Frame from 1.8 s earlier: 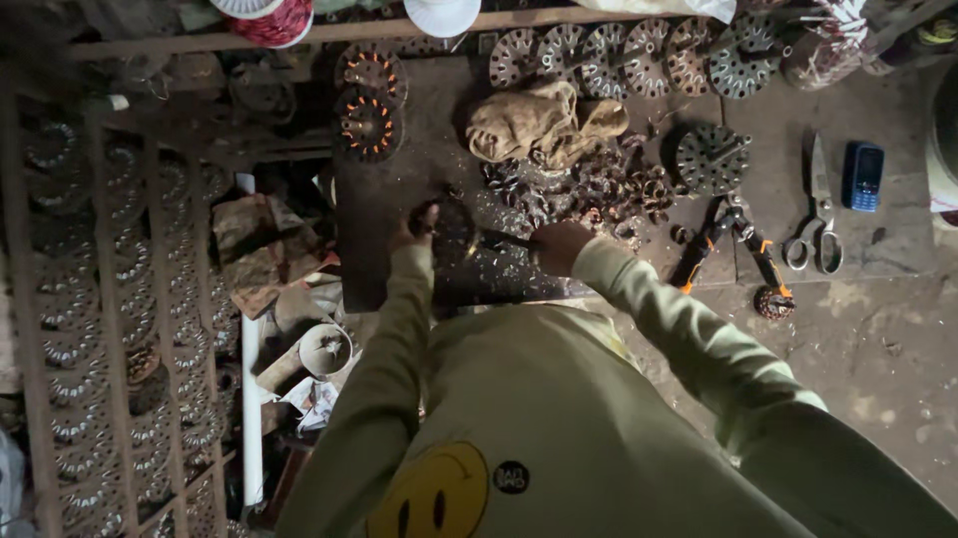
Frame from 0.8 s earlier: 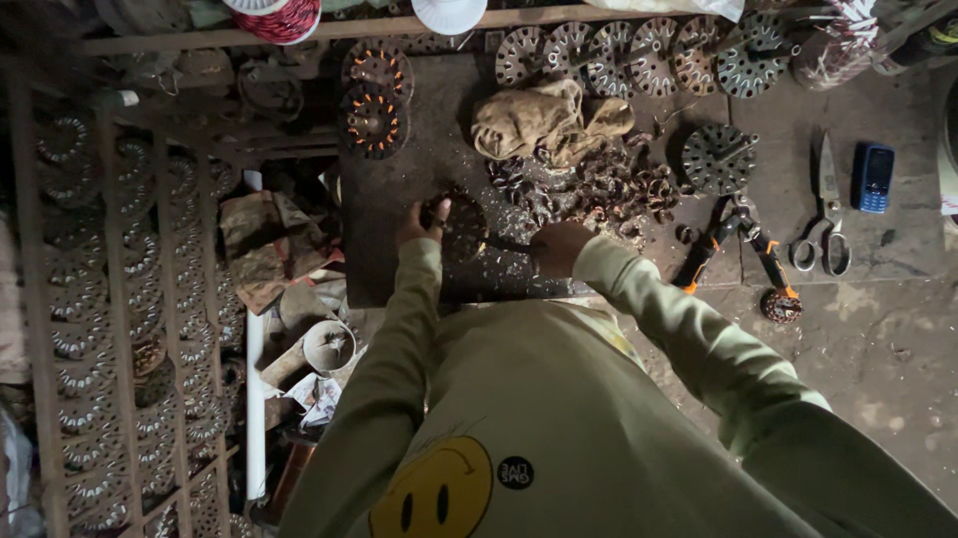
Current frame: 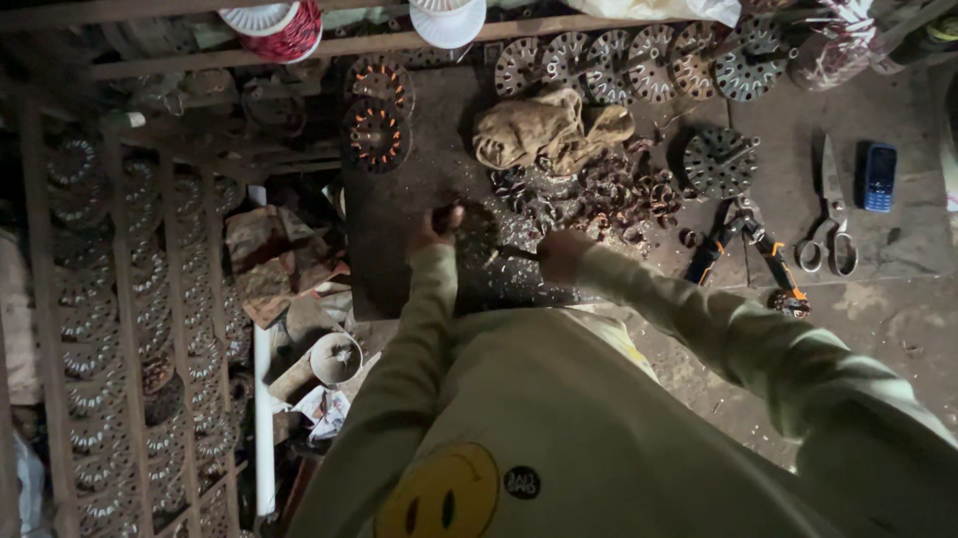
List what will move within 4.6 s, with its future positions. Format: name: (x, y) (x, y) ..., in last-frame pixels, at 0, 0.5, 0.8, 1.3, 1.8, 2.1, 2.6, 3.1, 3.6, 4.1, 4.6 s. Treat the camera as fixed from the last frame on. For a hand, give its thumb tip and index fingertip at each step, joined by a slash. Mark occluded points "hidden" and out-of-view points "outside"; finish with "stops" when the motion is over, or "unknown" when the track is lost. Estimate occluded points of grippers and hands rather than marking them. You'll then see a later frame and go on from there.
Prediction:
dark round motor stator: (470, 233) (467, 242) (447, 254) (467, 249) (473, 243) (473, 239) (467, 237) (486, 236) (455, 258) (470, 257) (475, 250)
dark knife: (521, 253) (521, 269) (501, 286) (509, 289) (535, 294) (537, 276) (524, 267) (540, 271) (500, 283) (499, 298) (538, 291)
left hand: (465, 204)/(431, 200) (463, 212)/(431, 206) (438, 221)/(417, 223) (470, 216)/(450, 207) (485, 216)/(471, 201) (477, 213)/(463, 200) (468, 208)/(454, 198) (488, 208)/(473, 200) (441, 235)/(430, 259) (463, 227)/(433, 228) (481, 214)/(447, 213)
right hand: (551, 268)/(548, 271) (550, 275)/(534, 269) (526, 287)/(512, 296) (521, 309)/(508, 302) (552, 316)/(552, 305) (570, 292)/(553, 290) (543, 280)/(539, 278) (553, 283)/(546, 283) (542, 308)/(524, 308) (524, 339)/(518, 328) (549, 315)/(550, 307)

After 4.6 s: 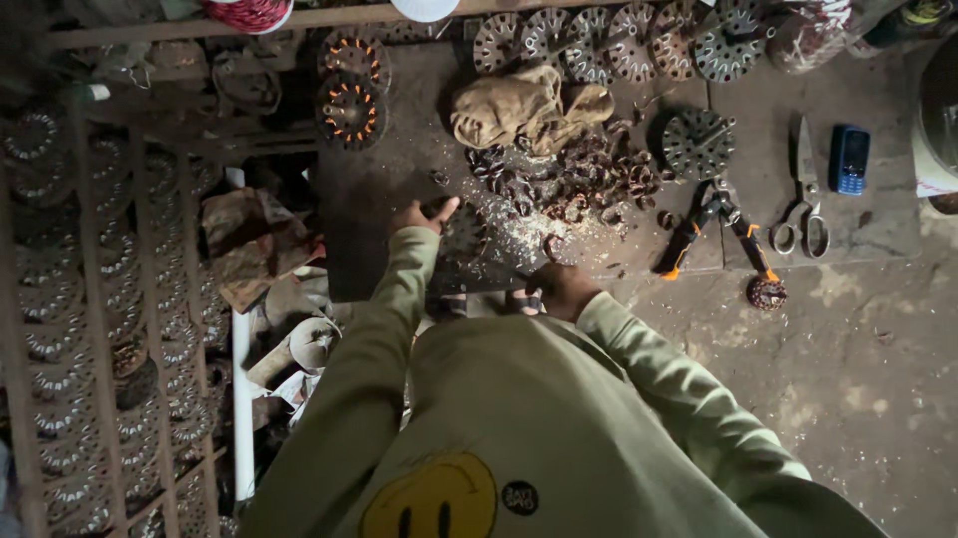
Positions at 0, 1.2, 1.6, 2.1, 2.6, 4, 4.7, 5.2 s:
dark round motor stator: (457, 233) (449, 235) (446, 247) (434, 267) (456, 254) (451, 251) (454, 265) (453, 244)
dark knife: (519, 275) (505, 268) (492, 284) (483, 300) (500, 304) (508, 274) (489, 301) (497, 283)
left hand: (462, 197)/(428, 196) (458, 206)/(429, 206) (442, 217)/(416, 214) (424, 234)/(415, 236) (465, 222)/(433, 215) (448, 231)/(430, 210) (449, 240)/(430, 231) (438, 222)/(423, 225)
right hand: (530, 299)/(531, 291) (526, 293)/(511, 287) (518, 300)/(511, 293) (506, 327)/(496, 322) (532, 326)/(518, 321) (537, 292)/(527, 282) (518, 327)/(509, 309) (533, 315)/(515, 305)

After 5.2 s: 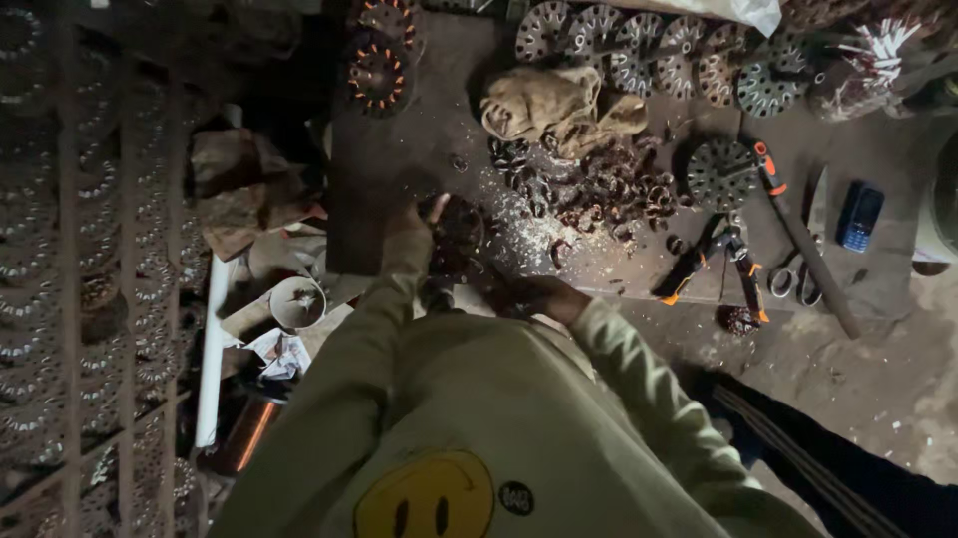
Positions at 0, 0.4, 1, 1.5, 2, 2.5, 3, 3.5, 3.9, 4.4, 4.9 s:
dark round motor stator: (455, 227) (463, 223) (478, 221) (458, 215) (454, 213) (460, 213) (451, 208) (450, 207) (453, 211) (459, 209) (452, 213)
dark knife: (493, 273) (501, 251) (512, 251) (534, 208) (495, 270) (495, 250) (532, 223) (537, 224) (479, 269) (482, 248) (536, 239)
left hand: (445, 203)/(427, 202) (458, 192)/(430, 188) (484, 180)/(442, 160) (458, 170)/(423, 179) (448, 174)/(413, 199) (452, 178)/(420, 192) (441, 168)/(391, 173) (441, 171)/(413, 196) (433, 170)/(415, 184) (433, 177)/(417, 206) (433, 174)/(419, 189)
right hand: (523, 311)/(506, 299) (522, 284)/(507, 281) (516, 282)/(507, 277) (533, 254)/(534, 225) (530, 299)/(512, 291) (488, 282)/(494, 260) (520, 253)/(508, 251) (521, 258)/(520, 250) (512, 306)/(489, 289) (477, 293)/(482, 271) (524, 267)/(531, 235)

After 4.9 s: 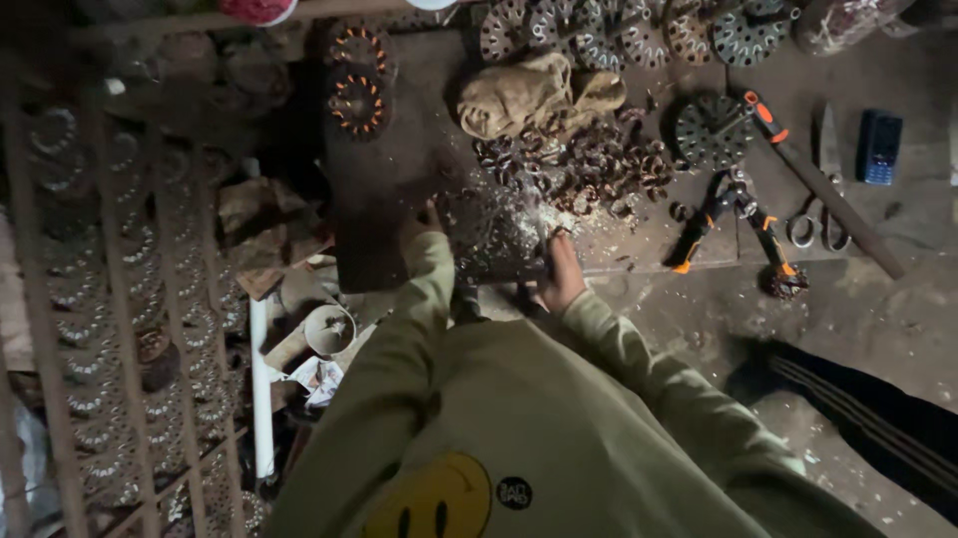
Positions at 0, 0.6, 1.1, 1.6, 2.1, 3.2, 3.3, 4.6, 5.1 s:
dark round motor stator: (458, 221) (470, 220) (469, 213) (468, 216) (473, 214) (463, 218) (463, 219) (474, 239) (473, 236)
dark knife: (542, 232) (502, 263) (496, 245) (492, 250) (512, 221) (495, 219) (494, 220) (513, 272) (517, 266)
left hand: (433, 186)/(423, 204) (442, 188)/(430, 213) (440, 184)/(430, 204) (442, 186)/(430, 209) (451, 178)/(425, 181) (448, 182)/(426, 187) (448, 182)/(426, 182) (473, 206)/(454, 195) (477, 199)/(454, 189)
right hand: (535, 261)/(536, 229) (508, 287)/(506, 278) (508, 274)/(510, 272) (503, 272)/(503, 255) (526, 245)/(533, 243) (520, 245)/(529, 240) (519, 243)/(526, 235) (529, 292)/(526, 293) (540, 293)/(531, 296)

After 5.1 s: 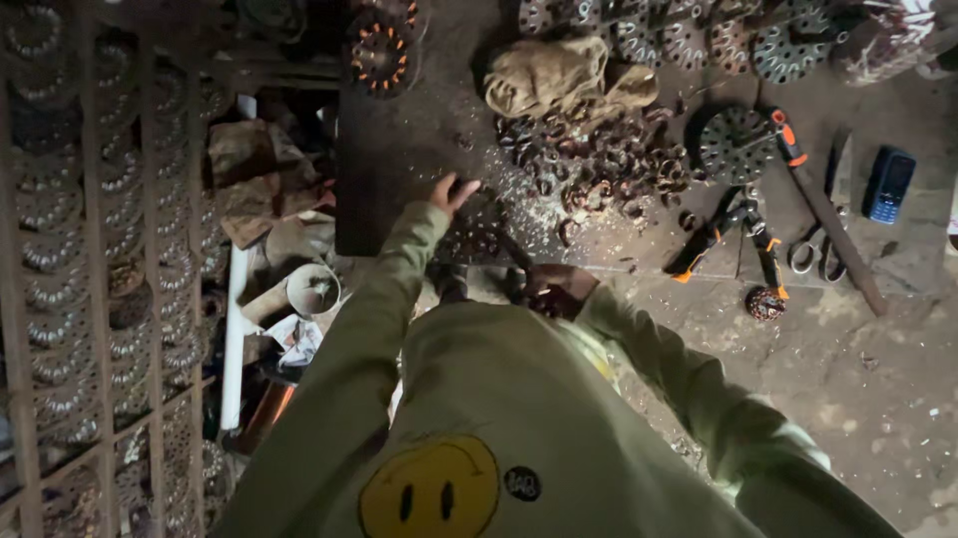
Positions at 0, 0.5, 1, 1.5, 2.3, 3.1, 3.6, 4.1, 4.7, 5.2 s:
dark knife: (515, 251) (533, 236) (521, 269) (551, 242) (561, 241) (535, 260) (532, 244) (523, 246) (517, 253) (500, 275)
left hand: (484, 177)/(461, 163) (476, 174)/(456, 169) (483, 183)/(460, 177) (492, 176)/(467, 167) (498, 180)/(482, 164) (482, 178)/(477, 170) (472, 181)/(436, 171) (472, 183)/(438, 178) (486, 182)/(459, 166) (464, 179)/(447, 170)
right hand: (534, 281)/(524, 283) (535, 270)/(535, 253) (542, 291)/(542, 285) (549, 292)/(550, 271) (559, 264)/(557, 261) (563, 277)/(548, 261) (556, 271)/(545, 263) (551, 257)/(539, 244) (547, 284)/(534, 276) (534, 287)/(515, 277)

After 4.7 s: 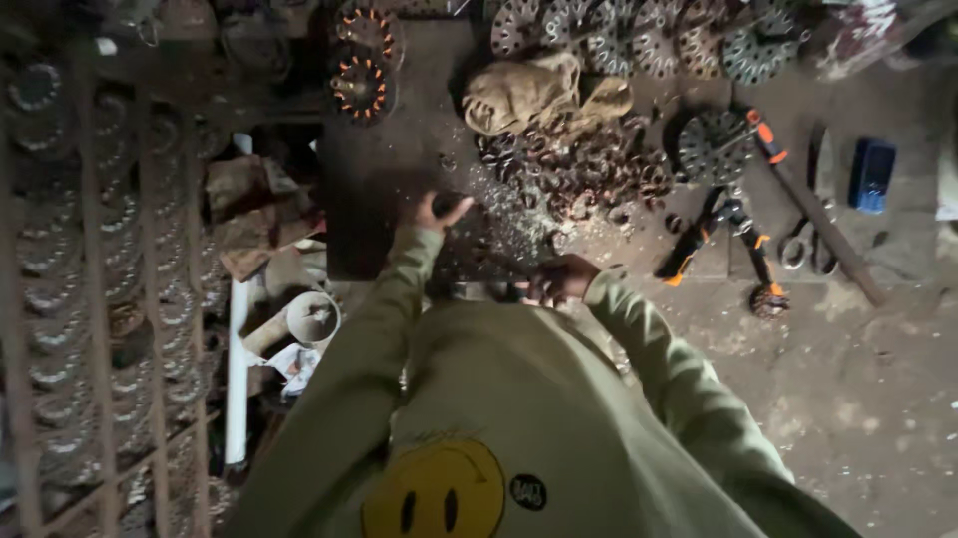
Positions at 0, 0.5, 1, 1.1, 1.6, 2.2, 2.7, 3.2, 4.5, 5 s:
dark knife: (512, 267) (496, 290) (494, 284) (486, 287) (504, 275) (510, 282) (524, 274) (517, 261) (497, 266) (502, 263)
left hand: (475, 200)/(448, 187) (453, 198)/(437, 192) (473, 200)/(447, 186) (472, 201)/(444, 195) (477, 193)/(449, 183) (479, 194)/(462, 190) (478, 202)/(454, 192) (477, 197)/(450, 186) (480, 201)/(456, 192) (490, 203)/(466, 185)
right hand: (543, 297)/(530, 289) (530, 301)/(511, 292) (526, 308)/(508, 303) (518, 316)/(499, 312) (513, 303)/(514, 297) (536, 305)/(522, 270) (543, 279)/(531, 264) (543, 284)/(529, 275) (506, 290)/(501, 290) (519, 289)/(510, 299)

